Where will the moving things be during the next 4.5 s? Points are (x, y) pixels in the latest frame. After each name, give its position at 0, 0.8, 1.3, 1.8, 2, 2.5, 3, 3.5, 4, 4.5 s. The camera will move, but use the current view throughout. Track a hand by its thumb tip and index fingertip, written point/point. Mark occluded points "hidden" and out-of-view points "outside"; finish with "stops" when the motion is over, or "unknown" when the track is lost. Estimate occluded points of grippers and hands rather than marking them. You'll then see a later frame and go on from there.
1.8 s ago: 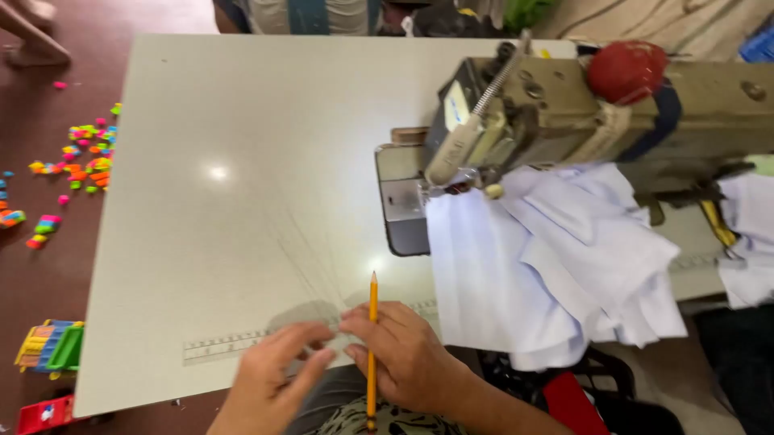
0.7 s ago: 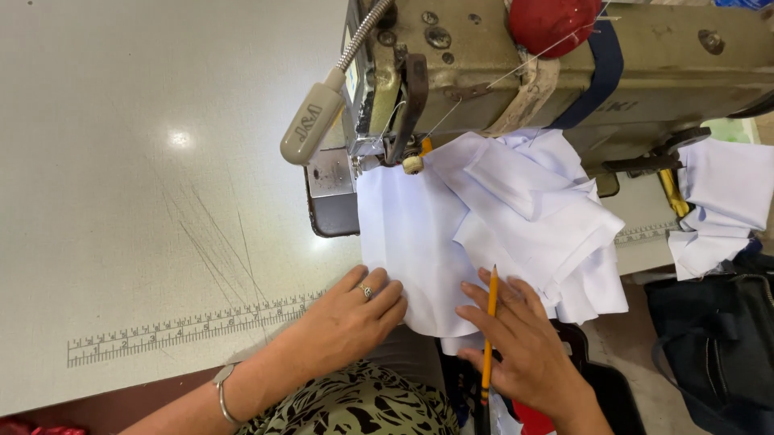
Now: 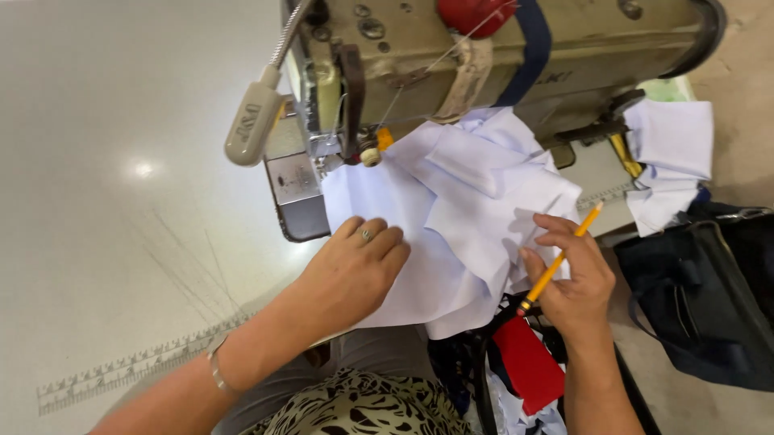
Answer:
yellow pencil: (561, 257) (527, 247) (513, 240) (515, 242) (541, 242) (540, 247) (356, 373) (361, 277) (279, 207) (267, 192)
folded white fabric piece with curved edge: (490, 199) (488, 196) (483, 196) (483, 198) (487, 203) (452, 213) (294, 282) (194, 320) (181, 328) (176, 328)
left hand: (391, 261)/(396, 256) (434, 186)/(445, 179) (440, 177)/(442, 179) (469, 173)/(478, 162) (476, 174)/(477, 166) (379, 229)/(378, 231) (156, 327)/(168, 324) (6, 378)/(11, 335) (46, 278)/(55, 267) (79, 279)/(87, 271)
right hand: (521, 249)/(535, 245) (495, 245)/(510, 239) (485, 238)/(497, 232) (490, 238)/(499, 233) (499, 233)/(519, 221) (502, 248)/(514, 247) (323, 392)/(341, 376) (342, 285)/(346, 280) (272, 222)/(265, 211) (267, 228)/(259, 202)

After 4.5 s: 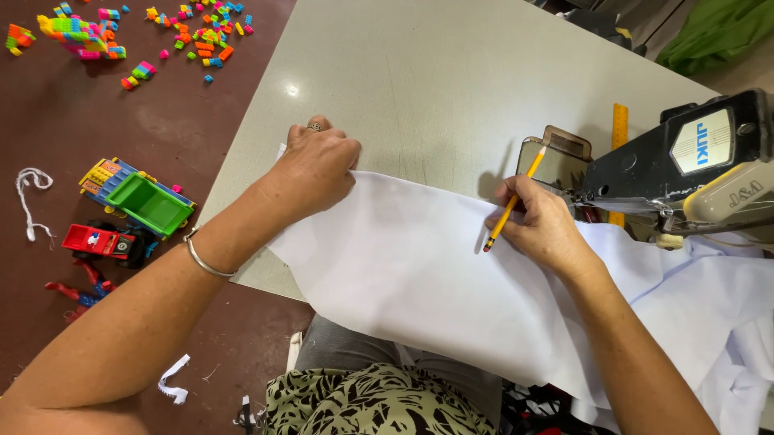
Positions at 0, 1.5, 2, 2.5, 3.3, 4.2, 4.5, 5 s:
yellow pencil: (514, 199) (596, 34) (547, 191) (545, 234) (548, 249) (531, 258) stops
folded white fabric piece with curved edge: (411, 266) (365, 48) (360, 161) (366, 163) (386, 162) (381, 174) (386, 173) (391, 177)
left hand: (341, 178)/(348, 175) (234, 18)/(244, 13) (285, 242)/(290, 239) (276, 256)/(292, 241) (278, 254)/(290, 249) (403, 102)/(400, 106) (410, 101)/(399, 104) (431, 104)/(426, 116)
right hand: (490, 226)/(500, 202) (550, 40)/(558, 42) (526, 200)/(515, 196) (523, 252)/(518, 246) (519, 258)/(525, 251) (512, 261)/(516, 261) stops

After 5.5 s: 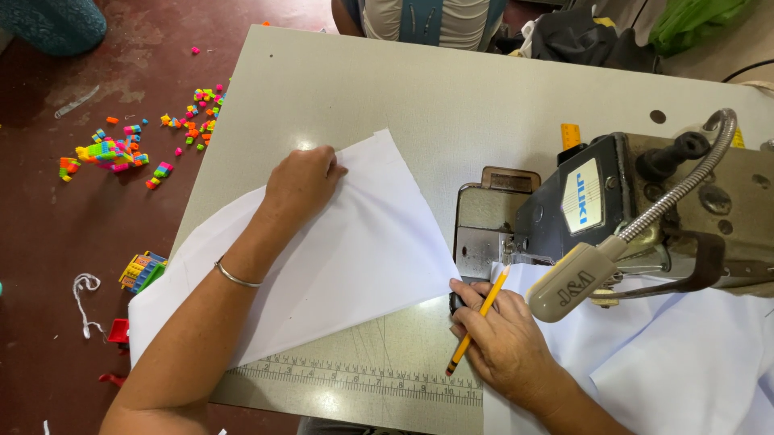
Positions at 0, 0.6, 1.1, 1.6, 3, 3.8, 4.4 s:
yellow pencil: (478, 320) (483, 317) (486, 313) (484, 315) (440, 275) outside outside
folded white fabric piece with curved edge: (312, 256) (315, 249) (302, 249) (300, 255) (303, 245) (324, 239) (324, 239)
pile of white fabric: (653, 356) (653, 356) (653, 356) (653, 356) (653, 356) (654, 383) (718, 409)
left hand: (338, 167)/(321, 178) (357, 178)/(369, 179) (444, 222)/(405, 175) (332, 261)/(276, 221) (321, 288)/(258, 243) outside/(530, 387) (665, 433)/(709, 423)
right hand: (461, 327)/(463, 327) (464, 324)/(466, 324) (466, 321)/(468, 317) (464, 326)/(465, 320) (418, 287)/(411, 259) outside/(707, 432) outside

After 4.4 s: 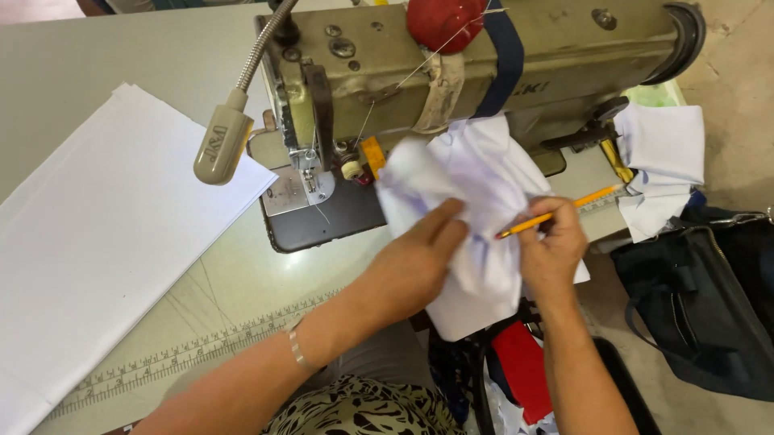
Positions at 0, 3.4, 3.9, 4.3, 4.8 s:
yellow pencil: (559, 210) hidden (297, 382) (216, 422) (208, 425)
folded white fabric piece with curved edge: (103, 236) (103, 236) (103, 236) (103, 236) (48, 268)
pile of white fabric: (478, 224) (407, 208) (407, 208) (407, 208) hidden
yellow-orange ruler: (373, 155) (247, 382) (176, 325) (103, 406) (85, 416)
left hand: (439, 255)/(458, 232) outside outside outside outside

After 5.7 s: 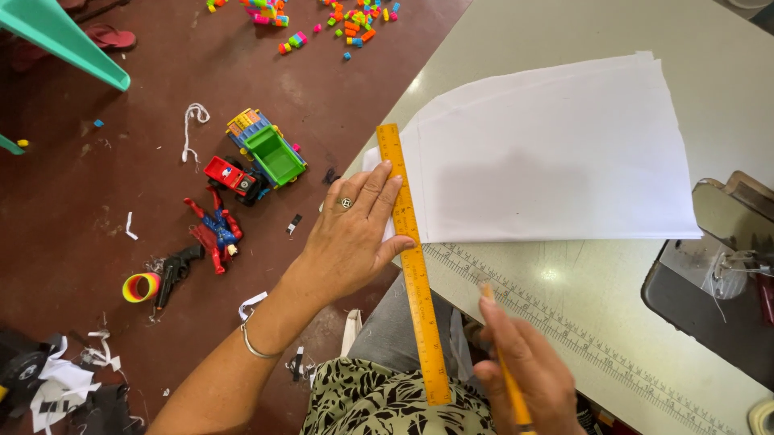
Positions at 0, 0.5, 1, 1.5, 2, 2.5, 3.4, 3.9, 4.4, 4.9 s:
yellow pencil: (509, 369) (473, 297) (465, 302) (474, 300) (463, 306) (465, 302) (448, 165) (449, 199) (488, 285) (485, 265)
right hand: (480, 363)/(483, 307) (456, 284)/(450, 266) (447, 291)/(443, 273) (455, 289)/(448, 272) (446, 293)/(441, 277) (448, 289)/(442, 275) (433, 159)/(427, 149) (428, 189)/(423, 179) (465, 281)/(451, 272) (468, 256)/(452, 247)

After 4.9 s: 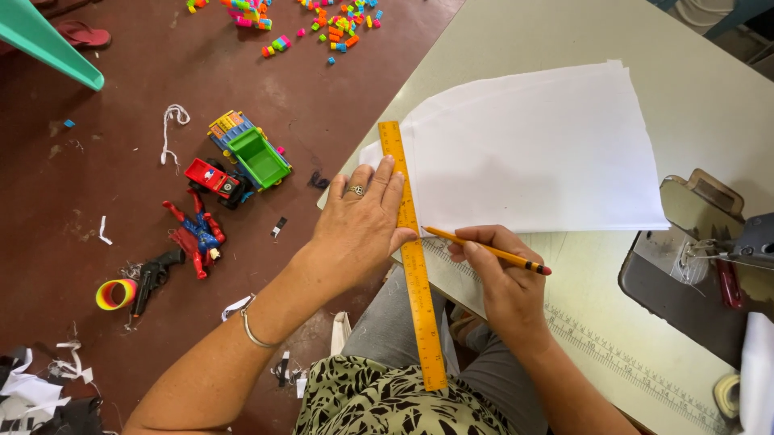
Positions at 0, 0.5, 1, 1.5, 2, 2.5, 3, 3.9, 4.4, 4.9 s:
yellow pencil: (486, 250) (475, 255) (468, 169) (446, 154) (498, 290) (482, 321) (656, 362) (686, 352) (639, 363) (636, 354)
folded white fabric piece with curved edge: (515, 156) (515, 156) (515, 156) (515, 156) (515, 156) (515, 156) (520, 156) (501, 180) (496, 190) (498, 187)
yellow-orange ruler: (412, 255) (417, 254) (421, 255) (419, 254) (422, 253) (441, 256) (625, 278) (620, 280) (605, 272) (617, 262)
left hand: (418, 234)/(398, 176) (422, 233)/(399, 176) (428, 232)/(400, 174) (425, 233)/(400, 174) (423, 232)/(404, 170) (425, 204)/(414, 156) (503, 181)/(527, 138) (458, 246)/(488, 189) (496, 231)/(515, 202) (584, 258)/(613, 238)
right hand: (470, 242)/(454, 234) (459, 245)/(447, 236) (455, 163)/(443, 157) (432, 146)/(423, 136) (477, 275)/(465, 279) (456, 327)/(456, 294) (609, 350)/(625, 315) (661, 353)/(649, 329) (620, 366)/(645, 339) (625, 356)/(641, 331)

